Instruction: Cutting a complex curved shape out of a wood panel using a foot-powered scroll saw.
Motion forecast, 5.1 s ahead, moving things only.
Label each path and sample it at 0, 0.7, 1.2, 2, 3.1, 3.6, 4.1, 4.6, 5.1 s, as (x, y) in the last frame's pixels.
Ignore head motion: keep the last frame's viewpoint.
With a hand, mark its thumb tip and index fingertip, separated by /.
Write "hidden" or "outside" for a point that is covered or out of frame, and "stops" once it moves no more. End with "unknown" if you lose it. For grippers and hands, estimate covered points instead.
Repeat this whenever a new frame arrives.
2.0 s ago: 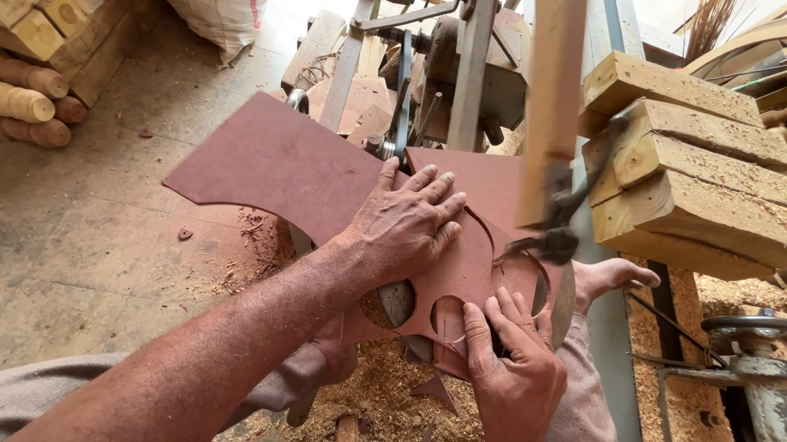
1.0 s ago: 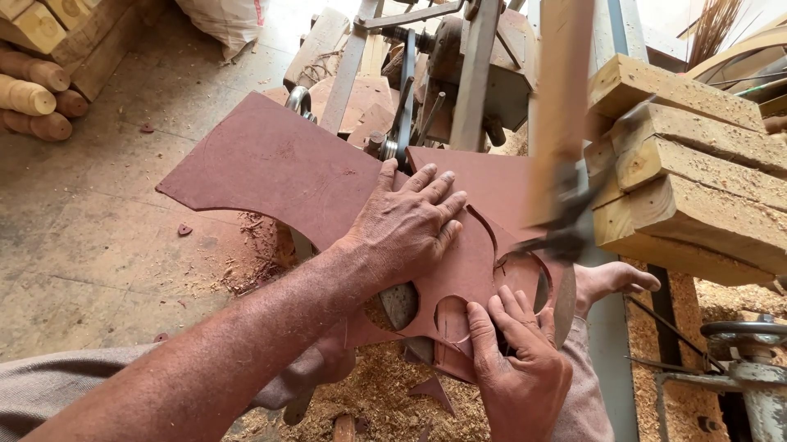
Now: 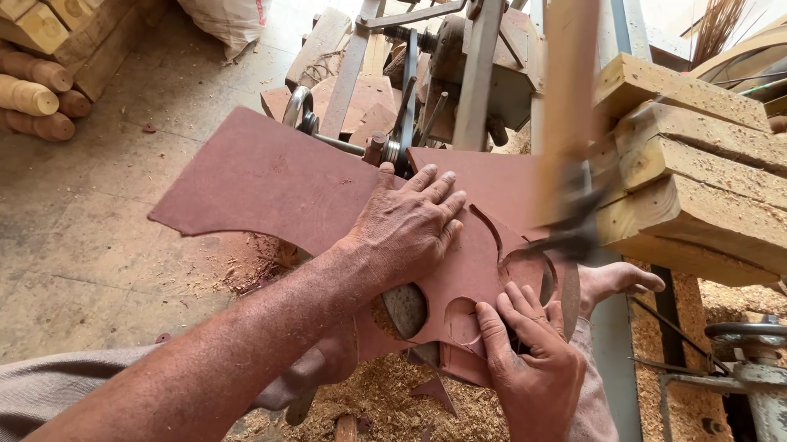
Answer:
long reddish-brown panel with cutouts: (330, 214) (327, 221) (325, 219) (323, 225) (352, 270) (361, 280) (366, 293) (367, 298) (369, 300)
left hand: (454, 224)/(457, 191) (451, 223)/(454, 193) (451, 217)/(450, 190) (447, 216)/(448, 190) (447, 222)/(438, 201) (446, 222)/(438, 197) (445, 223)/(435, 197) stops
right hand: (484, 313)/(500, 292) (489, 312)/(505, 291) (484, 308)/(504, 285) (489, 301)/(503, 279) (498, 300)/(508, 277) (499, 299)/(507, 277) (500, 296)/(509, 275) (502, 290)/(510, 268) (502, 287)/(511, 266)

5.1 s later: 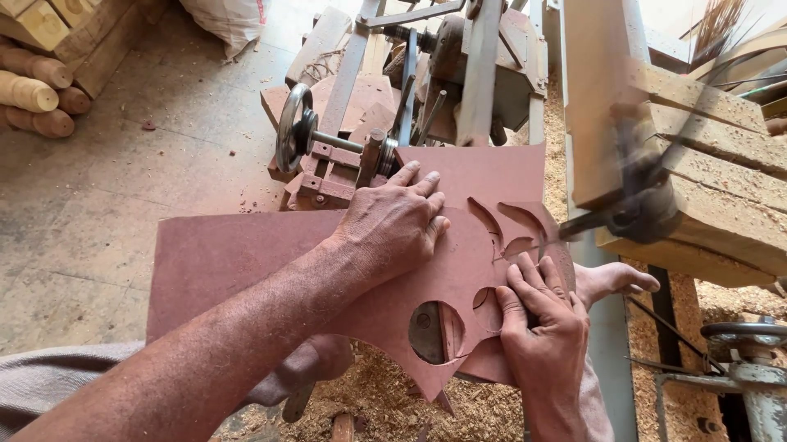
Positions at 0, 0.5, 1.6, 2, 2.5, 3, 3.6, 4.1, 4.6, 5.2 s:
long reddish-brown panel with cutouts: (369, 302) (369, 307) (372, 304) (376, 306) (381, 312) (384, 315) (388, 316) (391, 319) (395, 321) (401, 322)
reddish-brown backing board: (484, 179) (484, 179) (493, 177) (497, 177) (503, 180) (513, 180) (516, 176) (516, 175) (515, 173) (510, 169)
left hand: (442, 225)/(432, 198) (441, 224)/(432, 197) (451, 242)/(468, 228) (450, 246)/(464, 230) (447, 256)/(462, 233) (445, 264)/(465, 229) stops
right hand: (501, 290)/(511, 268) (502, 288)/(510, 267) (506, 288)/(513, 264) (508, 287)/(516, 265) (513, 291)/(518, 269) (514, 293)/(519, 266) (517, 290)/(518, 265) (518, 290)/(518, 264) (519, 287)/(519, 263) (519, 283)/(518, 260)

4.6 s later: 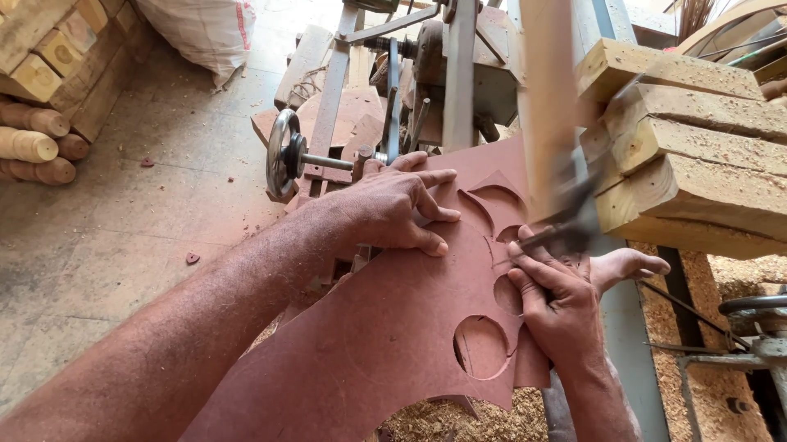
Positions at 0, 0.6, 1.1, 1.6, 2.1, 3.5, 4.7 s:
long reddish-brown panel with cutouts: (393, 322) (399, 322) (401, 325) (407, 328) (417, 323) (428, 324) (439, 324)
right hand: (514, 276)/(511, 252) (514, 272)/(509, 249) (512, 268)/(506, 241) (515, 266)/(507, 237) (518, 262)/(508, 232) (507, 324)/(517, 300) (538, 323)/(528, 288)

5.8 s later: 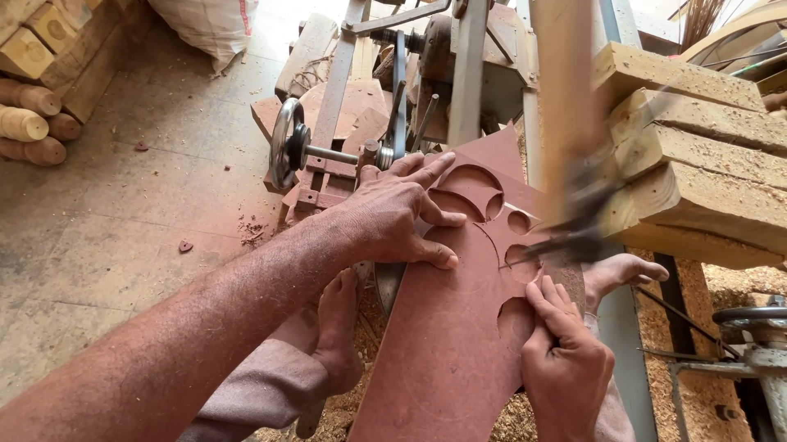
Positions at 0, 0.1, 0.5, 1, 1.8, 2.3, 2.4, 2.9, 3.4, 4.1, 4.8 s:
long reddish-brown panel with cutouts: (453, 322) (456, 322) (458, 324) (463, 322) (469, 318) (472, 316) (473, 316) (478, 314) (481, 314) (488, 312) (492, 312)
reddish-brown backing board: (494, 153) (495, 154) (494, 152) (492, 149) (490, 147) (488, 145) (488, 144) (487, 143) stops
right hand: (548, 320)/(535, 281) (549, 318)/(536, 279) (550, 316)/(537, 274) (553, 310)/(539, 268) (552, 295)/(538, 262) (557, 292)/(539, 257) (557, 293)/(539, 257) (557, 286)/(543, 252) (558, 282)/(545, 252) (559, 272)/(545, 246) (557, 263)/(544, 239)

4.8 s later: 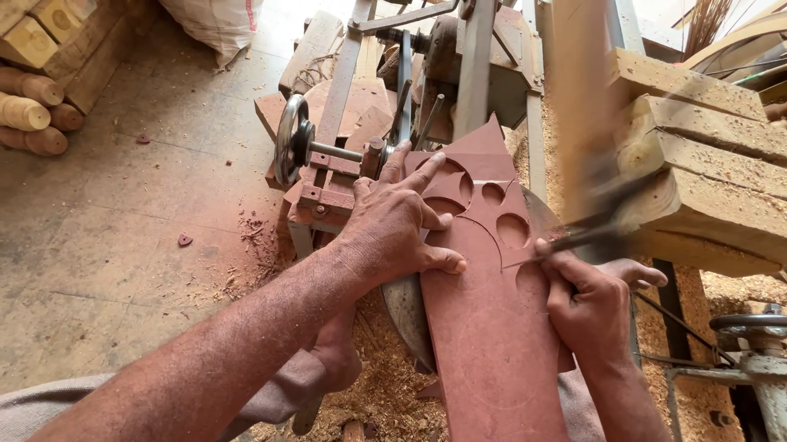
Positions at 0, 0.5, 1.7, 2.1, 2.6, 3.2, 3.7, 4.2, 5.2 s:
long reddish-brown panel with cutouts: (489, 314) (495, 320) (501, 320) (504, 320) (506, 319) (510, 320) (515, 318) (515, 316) (520, 313)
left hand: (458, 277)/(446, 232) (443, 272)/(464, 213) (449, 279)/(474, 223) (450, 278)/(473, 223) (452, 279)/(474, 224) (456, 278)/(473, 221) (460, 276)/(471, 220) (461, 269)/(468, 216) (462, 266)/(465, 214)
right hand: (554, 267)/(542, 243) (557, 277)/(542, 258) (559, 269)/(542, 243) (560, 267)/(544, 242) (488, 390)/(540, 311) (489, 440)/(523, 364) (477, 435)/(532, 361) (479, 426)/(537, 359) (492, 421)/(543, 355)

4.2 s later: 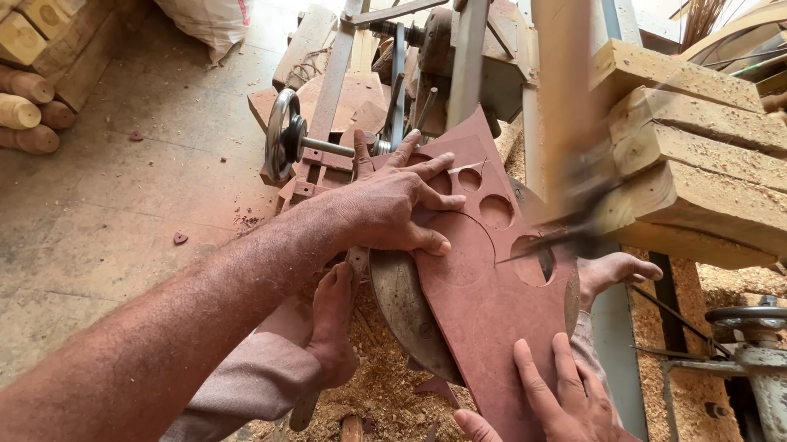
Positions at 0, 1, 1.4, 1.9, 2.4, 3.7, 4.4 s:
long reddish-brown panel with cutouts: (503, 306) (509, 303) (511, 300) (512, 297) (513, 298) (517, 294) (519, 290)
left hand: (448, 259)/(457, 206) (450, 256)/(454, 203) (449, 255)/(453, 202) (450, 251)/(452, 199) (448, 248)/(454, 203) (444, 239)/(449, 201) (443, 238)/(448, 200)
right hand: (467, 415)/(525, 349) (480, 410)/(532, 344) (482, 407)/(533, 341) (485, 405)/(533, 339) (488, 405)/(535, 336) (494, 394)/(536, 327) (506, 391)/(542, 319)

